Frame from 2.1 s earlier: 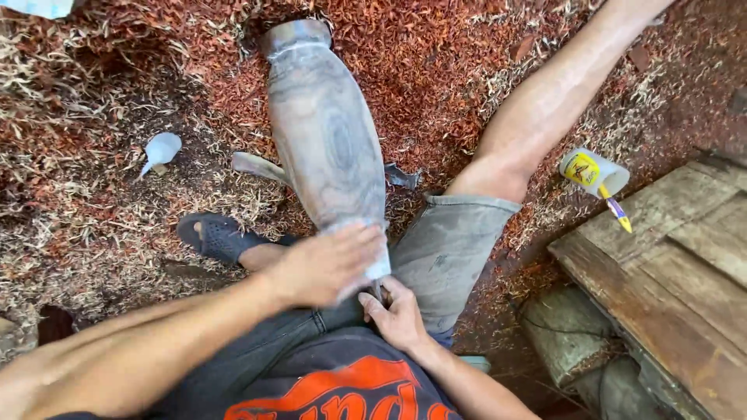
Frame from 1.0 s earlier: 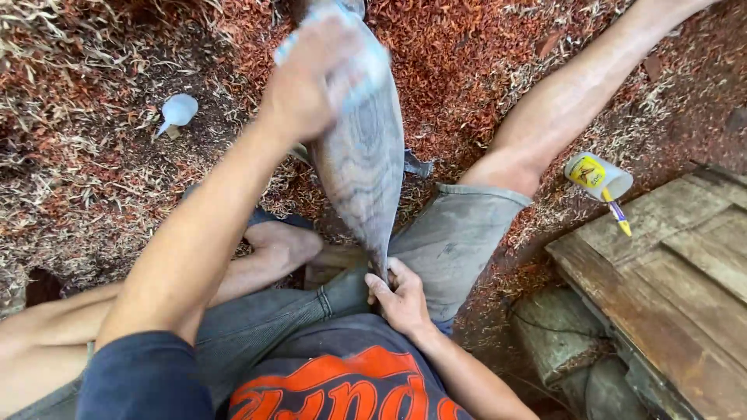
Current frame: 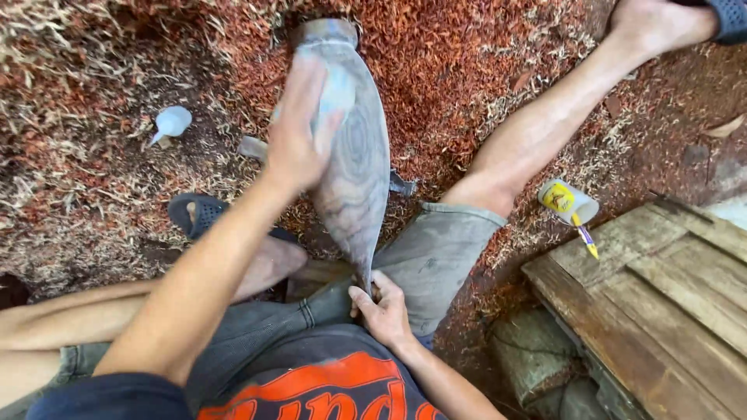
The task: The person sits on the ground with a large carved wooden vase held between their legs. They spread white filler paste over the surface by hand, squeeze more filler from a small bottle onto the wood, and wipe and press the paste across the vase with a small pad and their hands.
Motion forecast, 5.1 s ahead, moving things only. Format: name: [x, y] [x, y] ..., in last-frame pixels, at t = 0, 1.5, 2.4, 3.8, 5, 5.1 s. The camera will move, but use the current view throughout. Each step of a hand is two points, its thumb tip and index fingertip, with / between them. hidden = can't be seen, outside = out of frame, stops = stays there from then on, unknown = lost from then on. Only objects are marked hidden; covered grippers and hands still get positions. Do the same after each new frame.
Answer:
blue-and-white striped sanding pad: [327, 91] [373, 252] [363, 216] [376, 235] [382, 155] [381, 227]
left hand: [340, 117]/[316, 66] [374, 241]/[384, 214] [372, 246]/[381, 207] [368, 242]/[391, 218] [375, 191]/[381, 169] [372, 259]/[370, 242]

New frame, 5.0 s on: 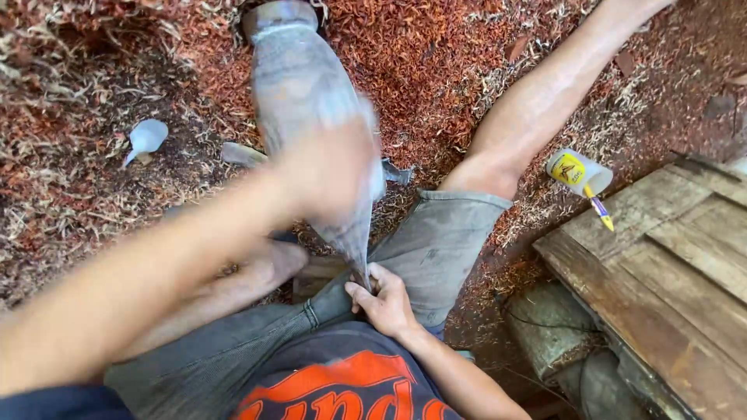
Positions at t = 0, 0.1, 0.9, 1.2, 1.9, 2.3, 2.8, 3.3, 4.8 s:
large carved wooden vase: [317, 123] [316, 128] [325, 140] [323, 140] [322, 134] [325, 134] [321, 132] [326, 128] [335, 137]
blue-and-white striped sanding pad: [354, 146] [364, 221] [308, 102] [316, 140] [350, 241] [356, 223] [359, 226] [351, 228] [326, 146]
left hand: [350, 185]/[356, 160] [357, 255]/[354, 237] [337, 158]/[329, 96] [323, 153]/[331, 119] [341, 261]/[361, 244] [354, 241]/[373, 216] [352, 247]/[372, 221] [344, 243]/[365, 211] [332, 164]/[344, 131]

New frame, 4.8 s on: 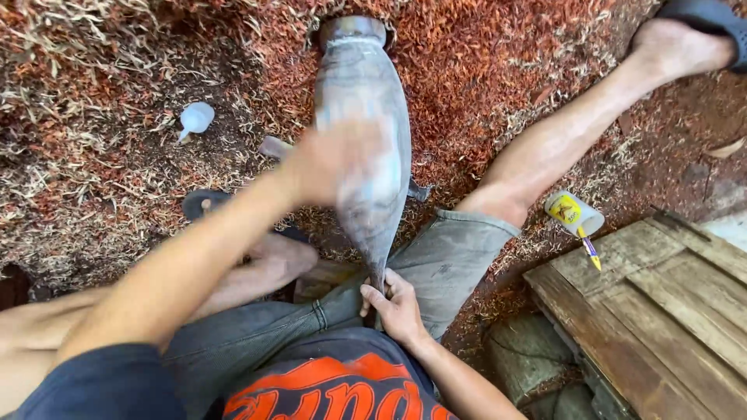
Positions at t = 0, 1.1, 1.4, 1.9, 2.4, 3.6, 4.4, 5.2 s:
blue-and-white striped sanding pad: [364, 152] [377, 104] [374, 206] [391, 172] [378, 168] [377, 233] [371, 147] [350, 283]
left hand: [367, 170]/[384, 141] [376, 107]/[388, 79] [375, 208]/[398, 186] [381, 182]/[409, 159] [380, 190]/[400, 153] [364, 265]/[398, 234] [380, 191]/[400, 146] [335, 312]/[366, 285]
right hand: [364, 288]/[367, 290] [362, 287]/[363, 284] [362, 287]/[362, 285] [359, 290]/[362, 287] [363, 291]/[365, 291] [364, 291]/[364, 291] [364, 306]/[368, 277] [343, 188]/[338, 122]

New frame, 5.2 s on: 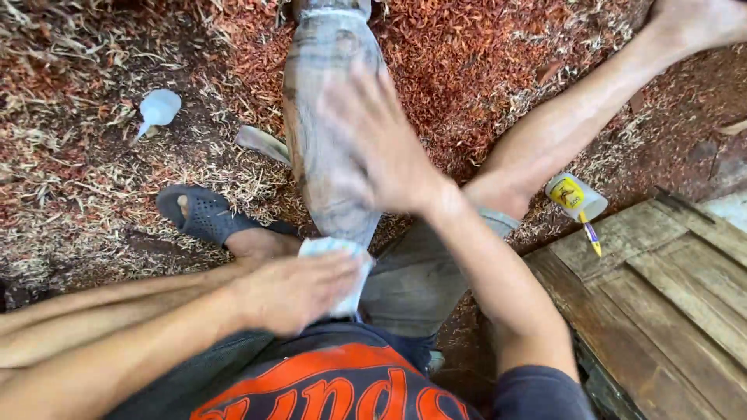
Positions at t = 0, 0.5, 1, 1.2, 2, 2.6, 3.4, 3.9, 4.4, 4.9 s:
blue-and-white striped sanding pad: [337, 274] [331, 257] [411, 185] [437, 64] [325, 182] [324, 227] [332, 108] [341, 107] [336, 148] [341, 145]
left hand: [322, 305]/[354, 276] [304, 314]/[336, 278] [353, 268]/[309, 228] [376, 265]/[351, 216] [156, 148]/[118, 101] [195, 123]/[135, 85] [183, 107]/[141, 82] [179, 117]/[138, 85] [196, 109]/[154, 83] [200, 110]/[161, 88]
right hand: [326, 175]/[318, 103] [372, 100]/[377, 36] [451, 204]/[449, 212] [445, 86]/[444, 57] [309, 209]/[341, 133] [330, 241]/[305, 221] [333, 138]/[332, 81] [340, 137]/[338, 89] [335, 177]/[337, 130] [350, 174]/[349, 129]

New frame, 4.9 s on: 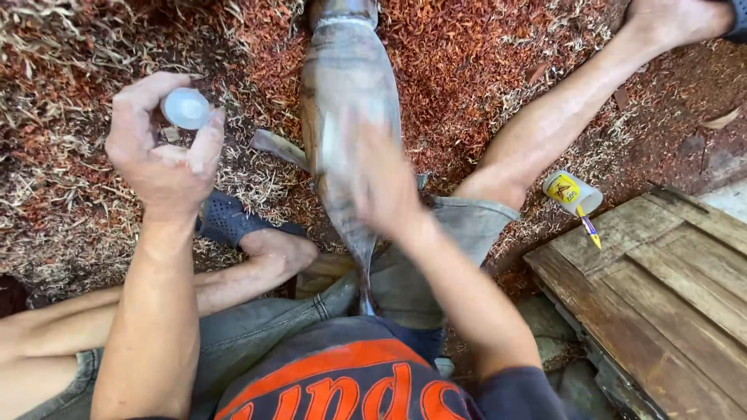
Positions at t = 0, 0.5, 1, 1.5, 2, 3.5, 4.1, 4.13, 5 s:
blue-and-white striped sanding pad: [344, 140] [433, 24] [410, 155] [399, 146] [398, 159] [406, 148] [365, 145] [366, 141] [341, 252]
small translucent squeeze bottle: [187, 108] [213, 118] [277, 160] [277, 157] [281, 155] [347, 105] [169, 147] [163, 149] [161, 120]
left hand: [213, 112]/[177, 91] [232, 126]/[191, 93] [293, 182]/[285, 143] [289, 179]/[274, 139] [287, 177]/[273, 142] [319, 133]/[299, 96] [197, 153]/[164, 115] [195, 153]/[163, 114] [194, 123]/[168, 104]
right hand: [355, 168]/[351, 124] [440, 23]/[431, 27] [462, 121]/[413, 118] [407, 156]/[406, 133] [397, 165]/[398, 140] [407, 153]/[404, 129] [339, 181]/[339, 145] [342, 167]/[339, 132] [346, 284]/[334, 258]

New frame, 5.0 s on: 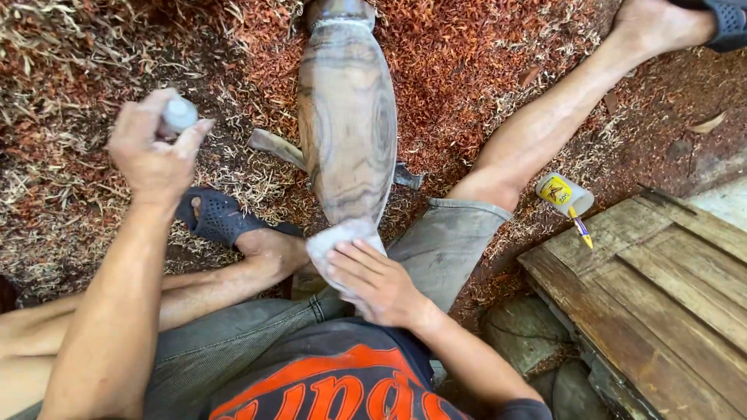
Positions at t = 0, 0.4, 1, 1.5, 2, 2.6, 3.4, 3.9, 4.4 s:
large carved wooden vase: [347, 135] [347, 135] [349, 142] [330, 146] [325, 140] [325, 146] [319, 133] [327, 137] [327, 142]
blue-and-white striped sanding pad: [344, 251] [411, 148] [372, 111] [317, 215] [315, 198] [345, 108] [372, 102] [342, 199] [327, 237]
left hand: [203, 119]/[178, 100] [206, 126]/[168, 88] [367, 256]/[368, 259] [322, 291]/[297, 264] [333, 297]/[287, 251] [339, 296]/[282, 243] [340, 298]/[282, 243] [340, 296]/[278, 243] [259, 212]/[262, 200]
right hand: [349, 284]/[338, 257] [409, 131]/[436, 110] [368, 140]/[359, 109] [331, 222]/[312, 199] [314, 219]/[305, 193] [337, 133]/[340, 101] [353, 121]/[368, 95] [333, 207]/[338, 179] [360, 242]/[346, 222]

